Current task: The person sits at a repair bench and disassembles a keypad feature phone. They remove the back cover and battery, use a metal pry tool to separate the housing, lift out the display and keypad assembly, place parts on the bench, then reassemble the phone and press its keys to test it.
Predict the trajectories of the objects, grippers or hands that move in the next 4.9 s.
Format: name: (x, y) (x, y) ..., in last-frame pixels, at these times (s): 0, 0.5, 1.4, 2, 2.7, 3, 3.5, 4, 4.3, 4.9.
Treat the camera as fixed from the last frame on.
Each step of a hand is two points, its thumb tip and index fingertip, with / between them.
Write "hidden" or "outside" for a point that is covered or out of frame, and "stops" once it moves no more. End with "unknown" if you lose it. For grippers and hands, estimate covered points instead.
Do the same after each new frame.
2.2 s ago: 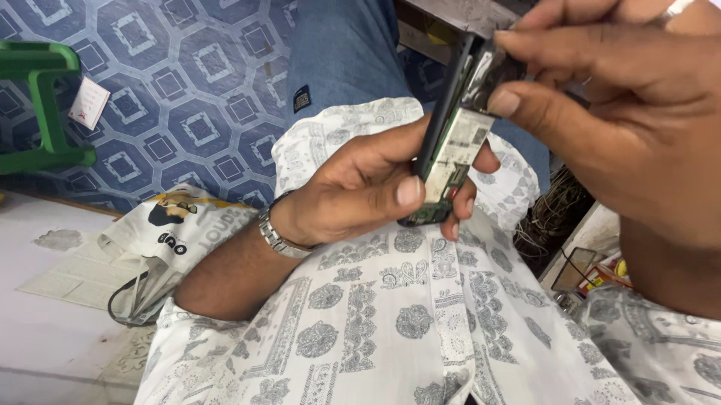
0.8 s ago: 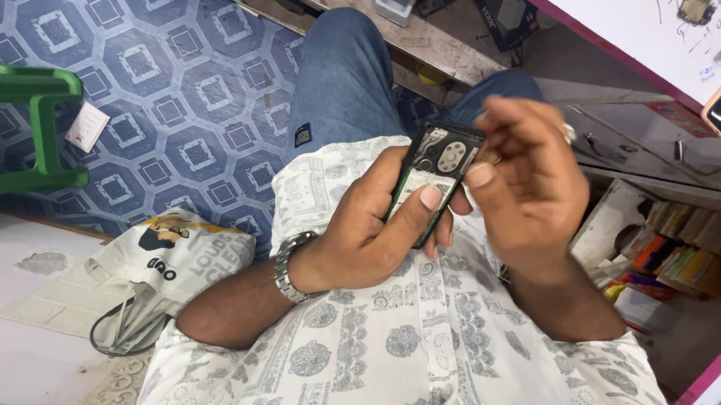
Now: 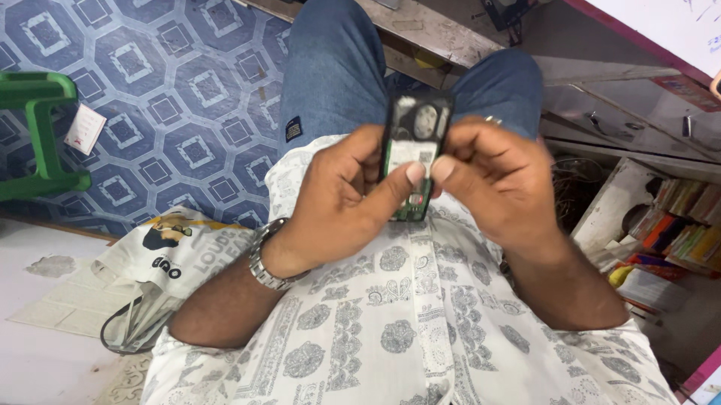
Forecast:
keypad phone body with green circuit board: (415, 158) (420, 147) (425, 142) (418, 135) (434, 121) (430, 176) (443, 195) (456, 194) (438, 181) (358, 173)
left hand: (418, 171)/(420, 156) (416, 182)/(416, 165) (406, 185)/(388, 179) (408, 175)/(417, 118) (419, 169)/(414, 88) (419, 194)/(424, 144) (445, 182)/(451, 156) (455, 176)/(459, 155) (425, 151)/(432, 134) (356, 160)/(362, 134)
right hand: (443, 164)/(436, 152) (435, 176)/(427, 158) (433, 182)/(433, 156) (443, 159)/(426, 139) (452, 150)/(430, 116) (446, 198)/(431, 161) (461, 190)/(454, 169) (467, 182)/(459, 161) (452, 175)/(436, 165) (379, 163)/(362, 138)

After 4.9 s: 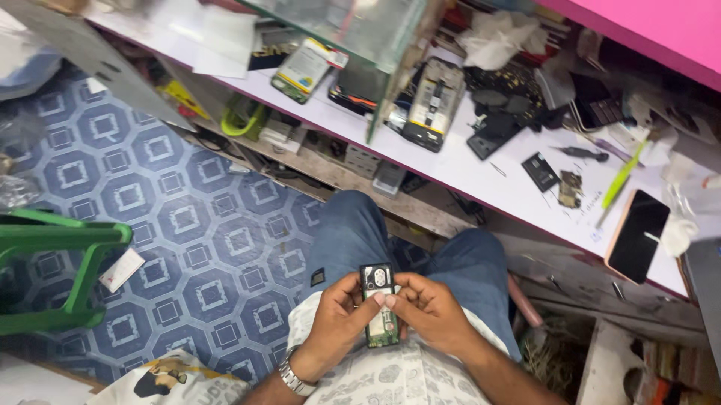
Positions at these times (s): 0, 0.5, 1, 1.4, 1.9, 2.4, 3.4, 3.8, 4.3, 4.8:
keypad phone body with green circuit board: (380, 305) (352, 318) (344, 319) (355, 317) (352, 312) (338, 313) (340, 304) (356, 316) (387, 307) (408, 320)
black phone housing frame: hidden hidden hidden hidden (478, 158) (478, 158) (491, 159) (574, 165) (496, 290) (409, 320)
black phone back cover: (492, 136) (492, 136) (492, 136) (478, 157) (461, 133) (438, 101) stops
left hand: (380, 296)/(383, 282) (350, 308)/(353, 293) (342, 310)/(345, 296) (352, 307)/(355, 290) (350, 303)/(353, 288) (335, 304)/(338, 289) (341, 298)/(337, 280) (353, 303)/(358, 288) (383, 298)/(395, 283) (398, 308)/(417, 288)
right hand: (392, 300)/(381, 285) (511, 141)/(505, 132) (503, 158)/(474, 130) (499, 168)/(476, 140) unknown

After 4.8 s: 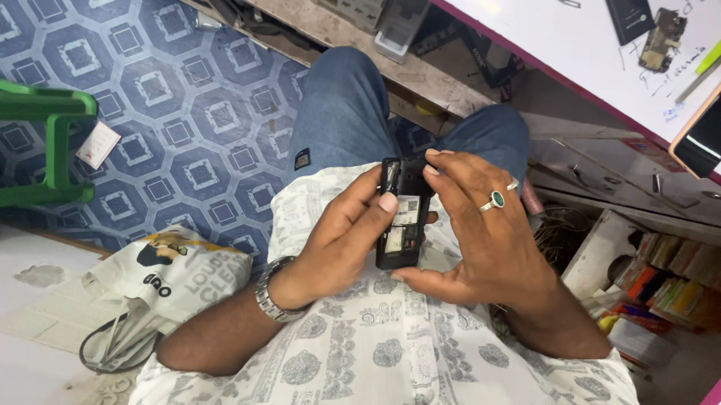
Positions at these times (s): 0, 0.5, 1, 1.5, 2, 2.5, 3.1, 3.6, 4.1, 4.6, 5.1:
keypad phone body with green circuit board: (402, 214) (394, 214) (411, 226) (405, 224) (417, 218) (432, 187) (444, 186) (445, 187) (471, 261) (459, 257) (429, 185)
black phone housing frame: (403, 214) (395, 214) (410, 226) (404, 222) (417, 215) (431, 185) (441, 185) (442, 186) (471, 262) (456, 255) (429, 182)
left hand: (388, 198)/(418, 170) (394, 204)/(412, 176) (407, 219)/(422, 209) (421, 205)/(415, 207) (419, 201)/(406, 200) (418, 227)/(414, 217) (429, 246)/(441, 216) (422, 243)/(437, 217) (448, 304)/(452, 257) (457, 303)/(465, 274) (422, 261)/(439, 240)
right hand: (395, 273)/(430, 173) (387, 268)/(409, 183) (441, 203)/(428, 199) (423, 209)/(416, 200) (431, 204)/(416, 193) (430, 228)/(420, 208) (455, 232)/(439, 211) (457, 247)/(491, 192) (482, 252)/(489, 242) (481, 284)/(495, 262) (467, 196)/(463, 158)

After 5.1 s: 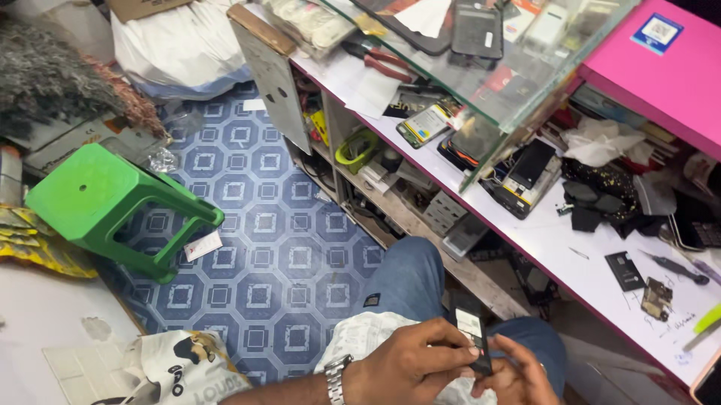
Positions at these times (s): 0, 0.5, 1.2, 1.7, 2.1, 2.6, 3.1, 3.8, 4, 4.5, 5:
keypad phone body with green circuit board: (470, 335) (479, 346) (477, 349) (468, 321) (446, 293) (468, 315) (502, 372) (493, 344) (488, 331) (470, 301) (444, 292)
black phone housing frame: (470, 335) (479, 346) (477, 349) (468, 319) (447, 291) (468, 315) (502, 372) (493, 344) (488, 331) (470, 301) (444, 292)
small dark screwdriver: (676, 268) (676, 268) (676, 268) (676, 268) (676, 268) (676, 268) (676, 268) (676, 268) (676, 268) (676, 268) (652, 259)
left hand: (459, 375)/(474, 358) (463, 352)/(465, 344) (473, 350)/(453, 342) (471, 309)/(458, 301) (455, 264)/(454, 262) (471, 296)/(469, 290) (501, 355)/(494, 350) (504, 332)/(506, 314) (503, 327)/(509, 333) (482, 304)/(484, 303) (453, 299)/(458, 291)
right hand: (497, 364)/(498, 335) (477, 349)/(477, 342) (490, 337)/(485, 329) (487, 305)/(485, 292) (461, 274)/(460, 263) (487, 302)/(483, 294) (514, 345)/(508, 336) (504, 369)/(496, 372) (498, 364)/(492, 368) (593, 343)/(590, 339) (670, 252)/(671, 235)

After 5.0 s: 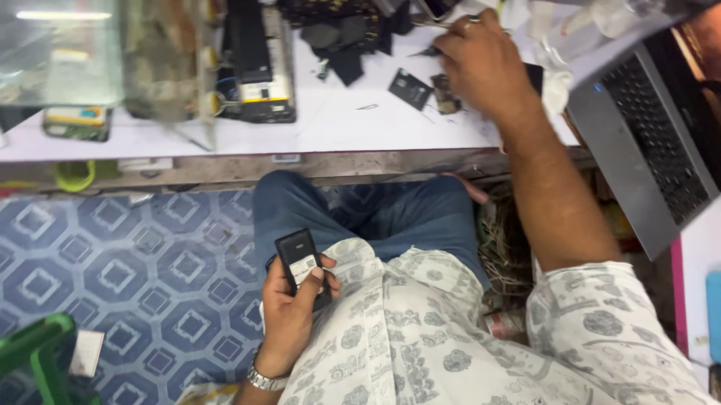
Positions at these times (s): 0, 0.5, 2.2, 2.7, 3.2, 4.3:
keypad phone body with green circuit board: (304, 270) (290, 267) (300, 250) (285, 253) (281, 255) (285, 266)
black phone housing frame: (304, 270) (290, 267) (300, 250) (285, 253) (281, 255) (285, 266)
black phone back cover: (250, 39) (250, 39) (250, 39) (250, 39) (250, 39) (334, 38)
small dark screwdriver: (434, 51) (484, 49) (454, 38) stops
black cloth with gold specks: (344, 28) (344, 28) hidden hidden outside outside
left hand: (316, 268)/(315, 253) (302, 265)/(301, 256) (318, 242)/(314, 239) (304, 242)/(301, 239) (300, 238)/(296, 231) (303, 250)/(303, 247)
right hand: (441, 57)/(431, 38) (482, 49)/(471, 53) unknown

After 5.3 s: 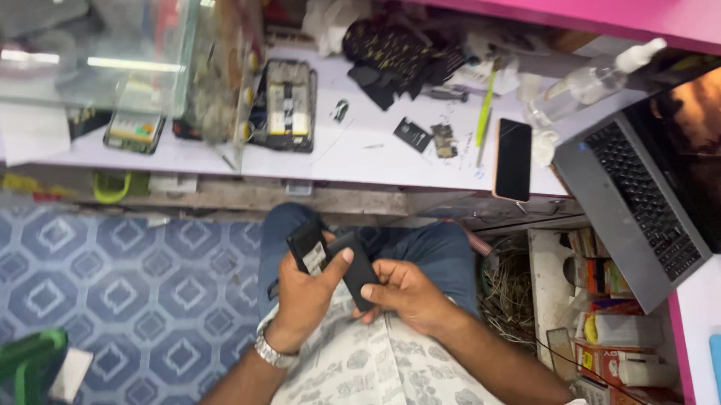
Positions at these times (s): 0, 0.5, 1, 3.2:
keypad phone body with green circuit board: (312, 254) (289, 254) (292, 263) (290, 291)
black phone housing frame: (312, 254) (289, 254) (292, 263) (290, 291)
black phone back cover: (354, 270) (383, 258) (382, 282) (332, 158)
left hand: (348, 253)/(338, 245) (328, 254)/(323, 239) (330, 272)/(327, 255) (259, 277)/(312, 264)
right hand: (369, 287)/(367, 286) (417, 282)/(413, 276) (414, 311)/(411, 311) unknown

